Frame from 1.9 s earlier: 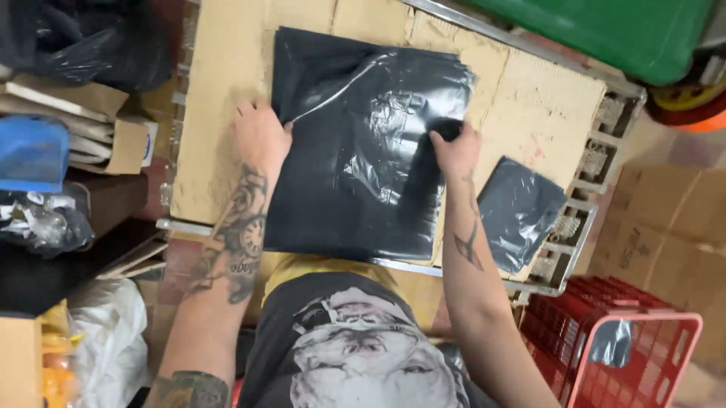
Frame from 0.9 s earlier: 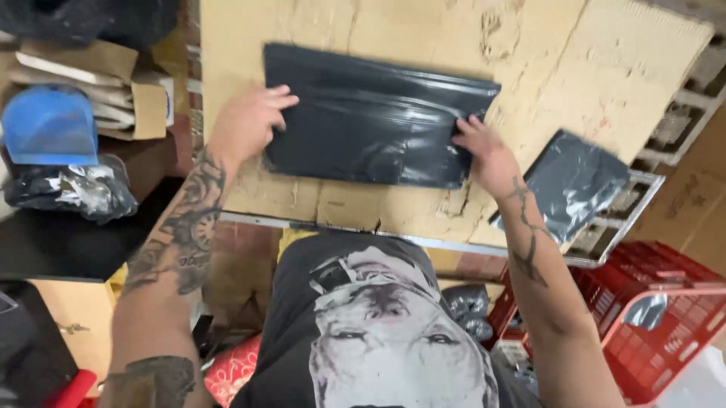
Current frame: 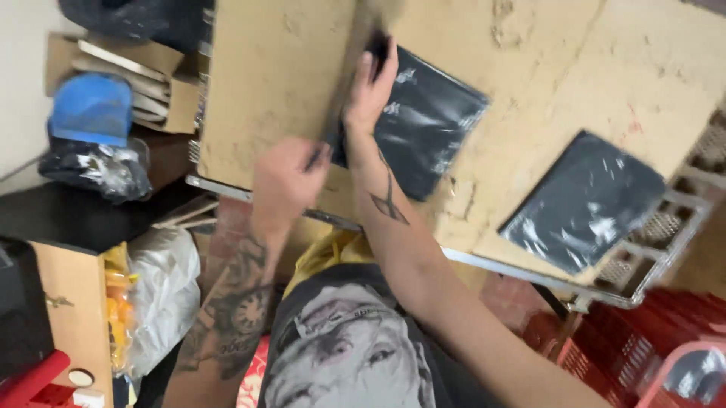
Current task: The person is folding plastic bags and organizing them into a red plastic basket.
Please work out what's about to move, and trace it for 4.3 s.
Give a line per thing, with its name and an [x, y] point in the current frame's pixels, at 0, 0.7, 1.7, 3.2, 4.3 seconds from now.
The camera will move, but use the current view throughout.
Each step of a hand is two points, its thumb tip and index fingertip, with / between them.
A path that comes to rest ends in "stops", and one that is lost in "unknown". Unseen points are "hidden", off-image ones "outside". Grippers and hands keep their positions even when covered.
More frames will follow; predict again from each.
black plastic bag stack: [411, 122] [391, 115] [566, 195] [370, 131] [621, 312]
left hand: [328, 150]/[311, 160] [374, 137]/[346, 98] [504, 216]/[498, 212] [373, 146]/[350, 110] [566, 265]/[571, 248]
right hand: [367, 88]/[402, 69] [373, 89]/[379, 38] [609, 167]/[623, 149] [372, 151]/[367, 111] [676, 356]/[696, 350]

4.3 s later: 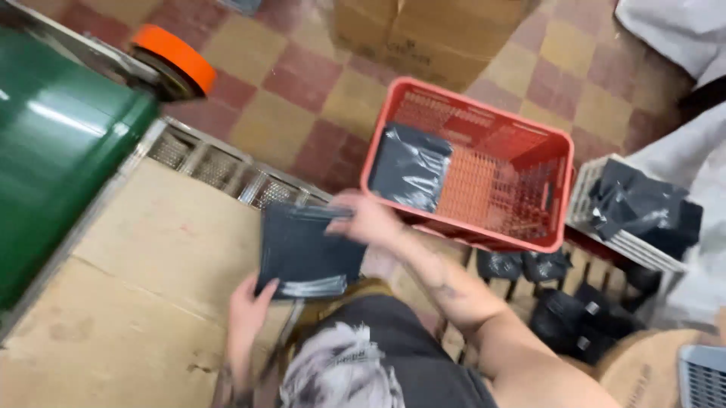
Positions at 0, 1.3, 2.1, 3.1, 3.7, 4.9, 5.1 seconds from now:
right hand: [327, 230]/[325, 213] [264, 275]/[243, 259] [264, 310]/[255, 261] [266, 299]/[247, 260] [264, 303]/[244, 261] [124, 281]/[136, 269] [66, 243]/[75, 245]

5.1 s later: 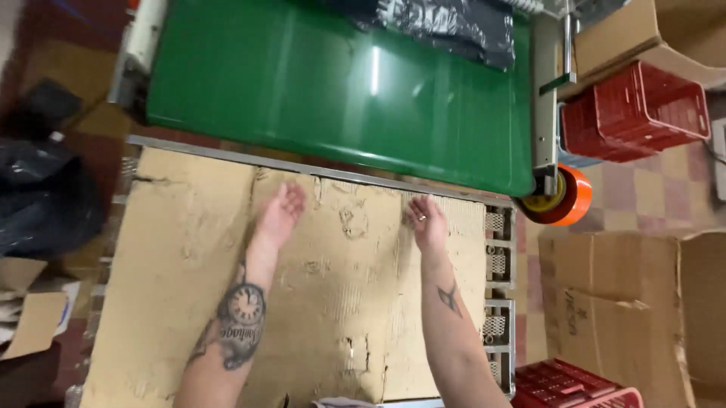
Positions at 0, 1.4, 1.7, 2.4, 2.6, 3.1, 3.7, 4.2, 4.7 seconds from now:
black plastic bag stack: [451, 27] outside [464, 360] [433, 315] [430, 310] [440, 322] [430, 317] [472, 331] [464, 331]
left hand: [286, 189]/[295, 189] outside [421, 377]/[422, 349] [395, 293]/[386, 284] [400, 289]/[379, 285] [382, 317]/[390, 318] [398, 320]/[383, 296] [451, 382]/[449, 384] [467, 360]/[475, 348]
right hand: [427, 202]/[421, 203] outside [536, 367]/[528, 349] [476, 290]/[488, 287] [476, 284]/[480, 276] [495, 329]/[486, 327] [461, 313]/[482, 294] [426, 306]/[442, 288] [459, 321]/[450, 307]

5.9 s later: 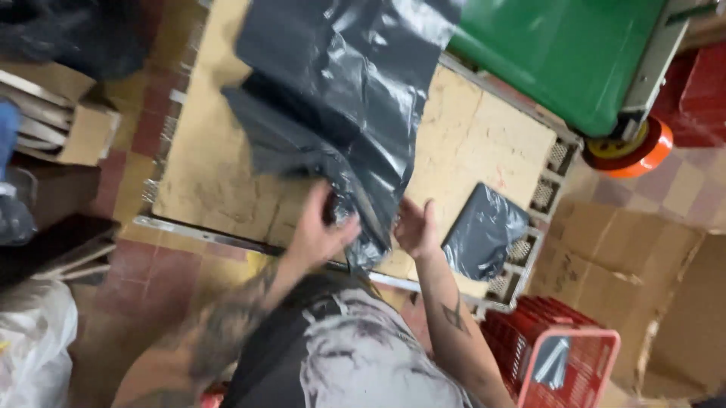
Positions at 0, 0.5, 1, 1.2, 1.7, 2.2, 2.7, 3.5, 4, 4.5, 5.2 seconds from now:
black plastic bag stack: [346, 108] [332, 118] [356, 148] [359, 255] [340, 164] [340, 164] [333, 164] [330, 149] [356, 153] [355, 166] [493, 231]
left hand: [364, 230]/[344, 192] [278, 234]/[286, 220] [294, 282]/[284, 247] [261, 406]/[281, 369] [285, 137]/[270, 132] [308, 121]/[283, 112] [276, 123]/[284, 127] [274, 139]/[238, 101] [357, 205]/[351, 207] [358, 197]/[337, 163] [451, 261]/[441, 262]
right hand: [428, 203]/[393, 198] [362, 226]/[372, 211] [414, 293]/[418, 279] [494, 375]/[491, 354] [418, 148]/[431, 147] [403, 142]/[414, 132] [415, 167]/[403, 160] [376, 146]/[410, 124] [374, 213]/[402, 198] [347, 155]/[342, 121] [529, 221]/[536, 208]

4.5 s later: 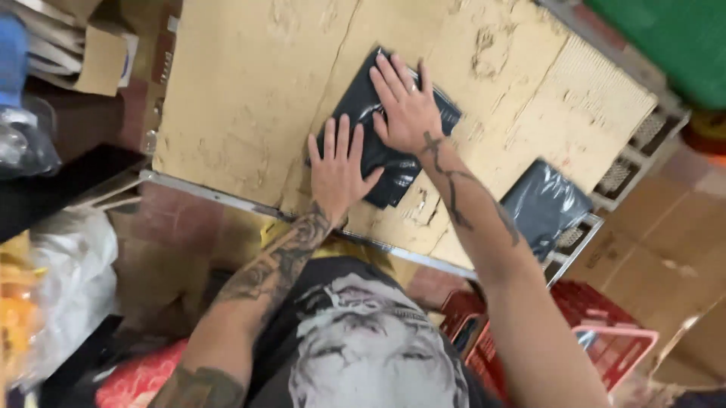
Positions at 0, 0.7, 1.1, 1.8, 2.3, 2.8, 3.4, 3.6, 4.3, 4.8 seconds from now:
black plastic bag stack: [386, 130] [566, 248] [530, 232] [397, 206] [379, 194] [429, 232] outside outside [610, 387] [611, 383]
left hand: [383, 175]/[361, 132] [485, 258]/[472, 259] [491, 258]/[477, 243] [329, 177]/[315, 162] [370, 197]/[347, 161] [386, 210]/[389, 188] outside [615, 393]/[621, 381] [564, 378]/[568, 367] [410, 236]/[399, 223]
right hand: [375, 122]/[371, 78] [594, 228]/[609, 211] [543, 203]/[555, 186] [441, 197]/[458, 172] [383, 182]/[391, 141] [461, 247]/[476, 233] outside outside [608, 367]/[630, 366] [532, 294]/[549, 280]

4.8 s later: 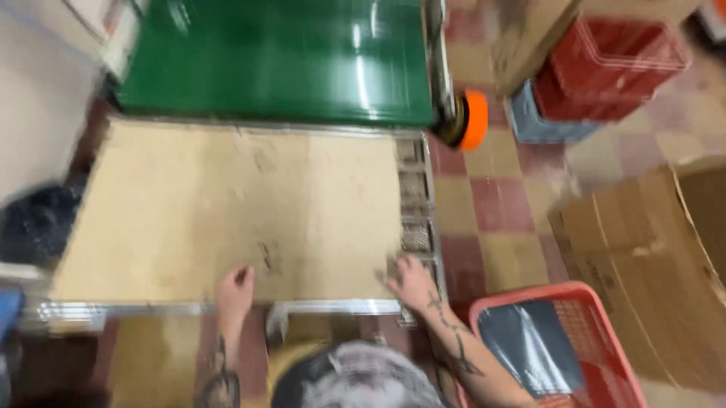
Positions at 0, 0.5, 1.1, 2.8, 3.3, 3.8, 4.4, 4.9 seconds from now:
black plastic bag stack: hidden outside outside outside outside outside outside [261, 1]
left hand: [252, 269]/[250, 269] [199, 276]/[172, 243] [187, 278]/[162, 237] [189, 279]/[166, 237] [193, 280]/[167, 235] [192, 257]/[199, 252] [224, 122]/[227, 121] [193, 114]/[206, 125]
right hand: [387, 278]/[397, 263] [340, 278]/[372, 253] [334, 273]/[374, 246] unknown

